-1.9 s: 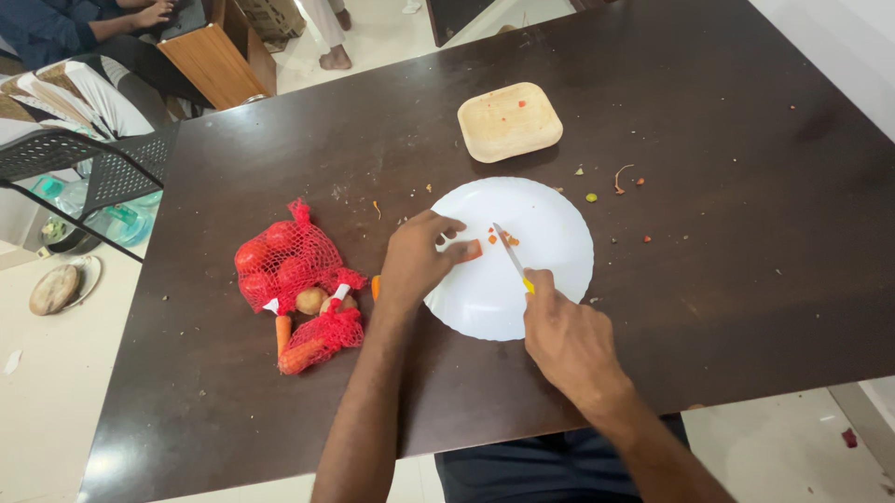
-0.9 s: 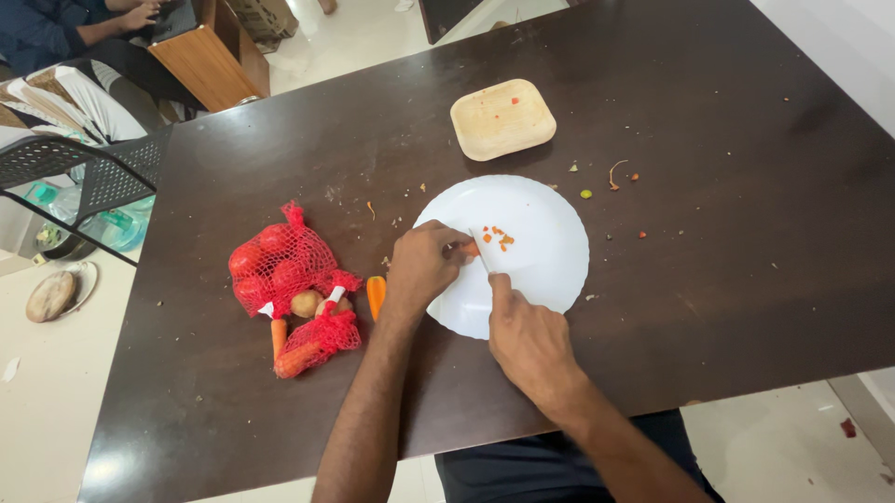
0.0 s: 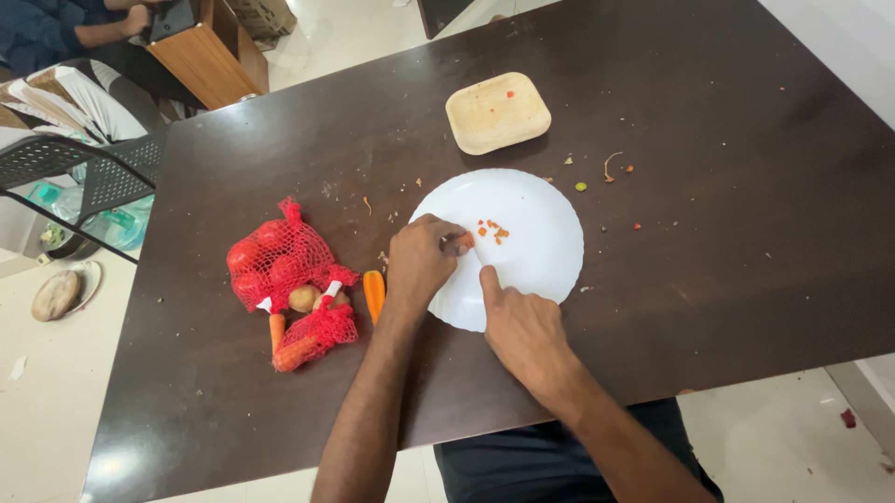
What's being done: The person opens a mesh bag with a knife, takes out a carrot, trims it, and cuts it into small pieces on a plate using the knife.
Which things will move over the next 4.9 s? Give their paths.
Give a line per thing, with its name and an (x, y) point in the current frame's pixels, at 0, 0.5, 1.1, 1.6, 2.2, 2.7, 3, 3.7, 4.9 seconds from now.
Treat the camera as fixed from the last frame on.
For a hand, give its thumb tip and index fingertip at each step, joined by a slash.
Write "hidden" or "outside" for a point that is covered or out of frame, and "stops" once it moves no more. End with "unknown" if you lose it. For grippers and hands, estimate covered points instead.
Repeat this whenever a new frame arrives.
yellow-handled knife: (480, 258) (488, 274) (509, 255) (498, 260) (493, 261) (505, 268) (495, 260) stops
right hand: (500, 303)/(496, 278) (514, 320)/(512, 296) (523, 291)/(530, 271) (519, 300)/(521, 277) (517, 308)/(515, 287) (529, 316)/(525, 290) (517, 304)/(514, 280) stops

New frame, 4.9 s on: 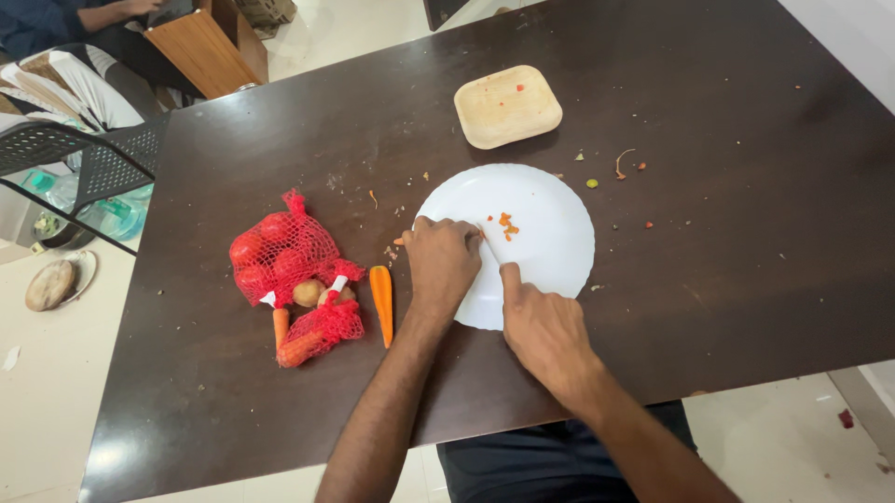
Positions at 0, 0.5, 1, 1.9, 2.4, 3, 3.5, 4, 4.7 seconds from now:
right hand: (519, 301)/(517, 281) (536, 312)/(532, 288) (521, 303)/(519, 277) (531, 301)/(531, 280) (519, 303)/(517, 280) (521, 313)/(517, 288) (531, 306)/(529, 280) (529, 307)/(528, 282) (525, 302)/(521, 279)

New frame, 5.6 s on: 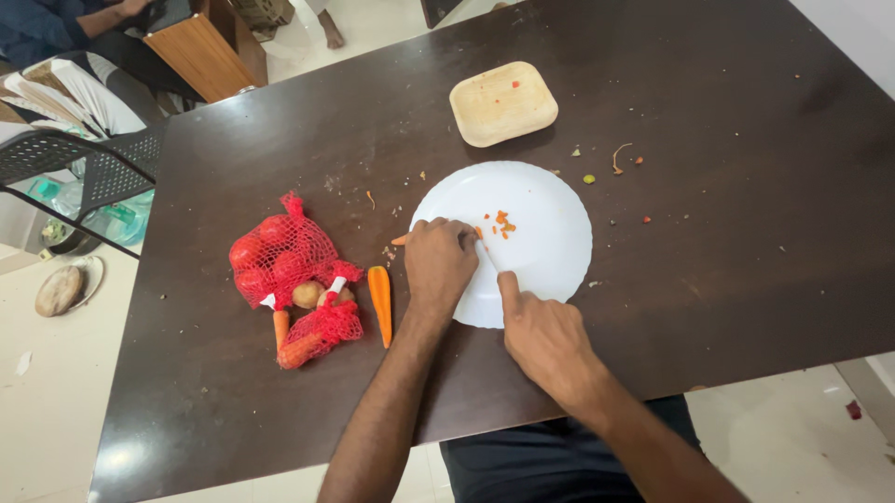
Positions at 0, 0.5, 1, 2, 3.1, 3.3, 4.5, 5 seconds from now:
yellow-handled knife: (495, 264) (503, 258) (505, 259) (496, 259) (498, 259) (496, 263) (512, 255) (513, 248)
left hand: (468, 236)/(469, 233) (464, 234)/(465, 232) (468, 235)/(470, 229) (472, 236)/(469, 237) (468, 238)/(469, 237) (468, 238)/(470, 238) (453, 223)/(456, 219) (448, 236)/(450, 223)
right hand: (519, 308)/(516, 287) (525, 299)/(525, 277) (525, 296)/(527, 276) (518, 305)/(517, 281) (523, 302)/(519, 276) (521, 305)/(517, 280) (531, 294)/(533, 274) (531, 288)/(537, 268)

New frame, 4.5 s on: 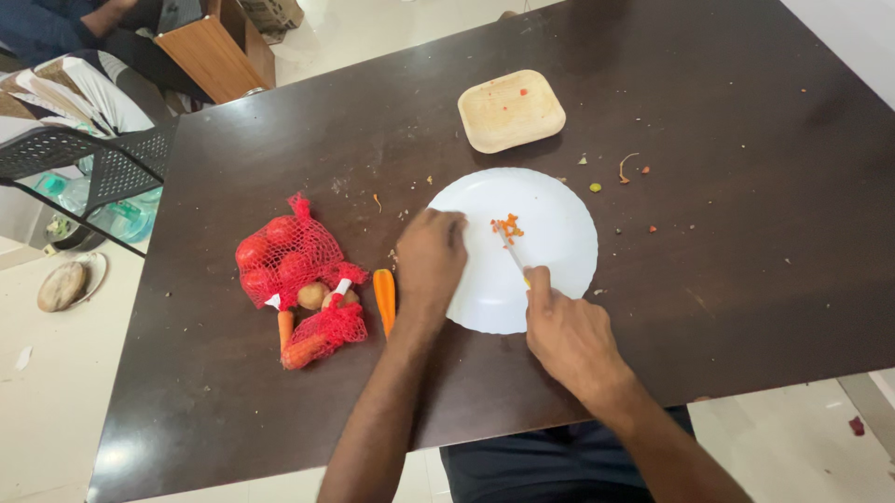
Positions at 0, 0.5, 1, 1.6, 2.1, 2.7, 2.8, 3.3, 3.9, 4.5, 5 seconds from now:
yellow-handled knife: (517, 260) (519, 253) (503, 258) (485, 246) (507, 268) (520, 271) (520, 270) (508, 262) (504, 264) (509, 265) (499, 262)
carrot half with a thin pale tip: (432, 235) (432, 242) (456, 243) (450, 241) (446, 240) (437, 249) stops
left hand: (459, 227)/(462, 223) (454, 240)/(456, 227) (474, 245)/(476, 231) (474, 242)/(473, 230) (467, 235)/(467, 229) (482, 246)/(495, 232) (479, 244)/(489, 230) (479, 246)/(482, 236) stops
right hand: (536, 299)/(538, 278) (535, 293)/(542, 273) (522, 308)/(520, 277) (506, 294)/(503, 264) (534, 321)/(529, 294) (535, 308)/(544, 289) (534, 308)/(541, 288) (524, 304)/(527, 282) (528, 312)/(525, 290) (533, 314)/(530, 285) (521, 309)/(520, 290)

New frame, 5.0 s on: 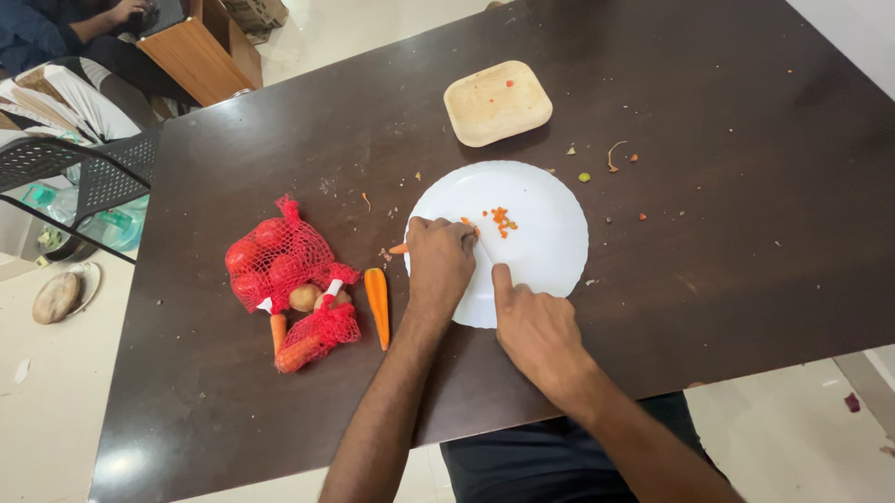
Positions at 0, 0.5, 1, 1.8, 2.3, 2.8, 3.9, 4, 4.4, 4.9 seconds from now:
yellow-handled knife: (489, 257) (504, 261) (492, 263) (511, 261) (495, 262) (493, 262) (491, 258) (490, 259) (506, 261) (495, 263)
right hand: (513, 303)/(512, 285) (528, 312)/(524, 283) (518, 311)/(512, 281) (533, 308)/(530, 281) (512, 303)/(514, 280) (521, 307)/(514, 280) (516, 306)/(513, 277) (516, 305)/(514, 282) (532, 310)/(526, 282) (521, 304)/(517, 277)

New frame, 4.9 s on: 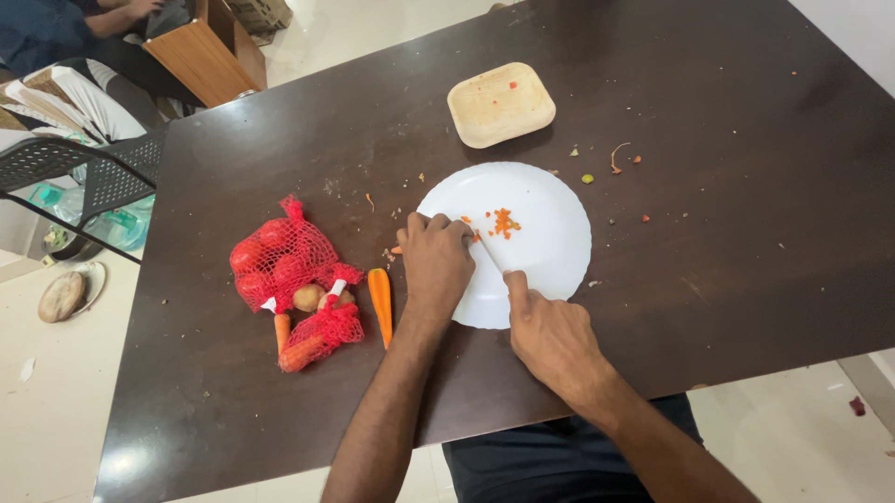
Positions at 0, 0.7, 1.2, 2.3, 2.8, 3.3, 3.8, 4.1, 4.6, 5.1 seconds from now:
left hand: (465, 239)/(466, 236) (466, 239)/(464, 236) (466, 238)/(463, 238) (466, 238)/(463, 239) (463, 237)/(465, 234) (467, 239)/(468, 236) (464, 233)/(462, 231) (447, 224)/(453, 213) (467, 234)/(468, 229) (431, 220)/(431, 212)
right hand: (522, 305)/(518, 277) (522, 314)/(515, 280) (524, 300)/(527, 276) (531, 322)/(526, 295) (512, 300)/(514, 280) (521, 301)/(514, 271) (526, 296)/(531, 275) (523, 296)/(527, 274) (519, 302)/(520, 286) (513, 303)/(516, 280)

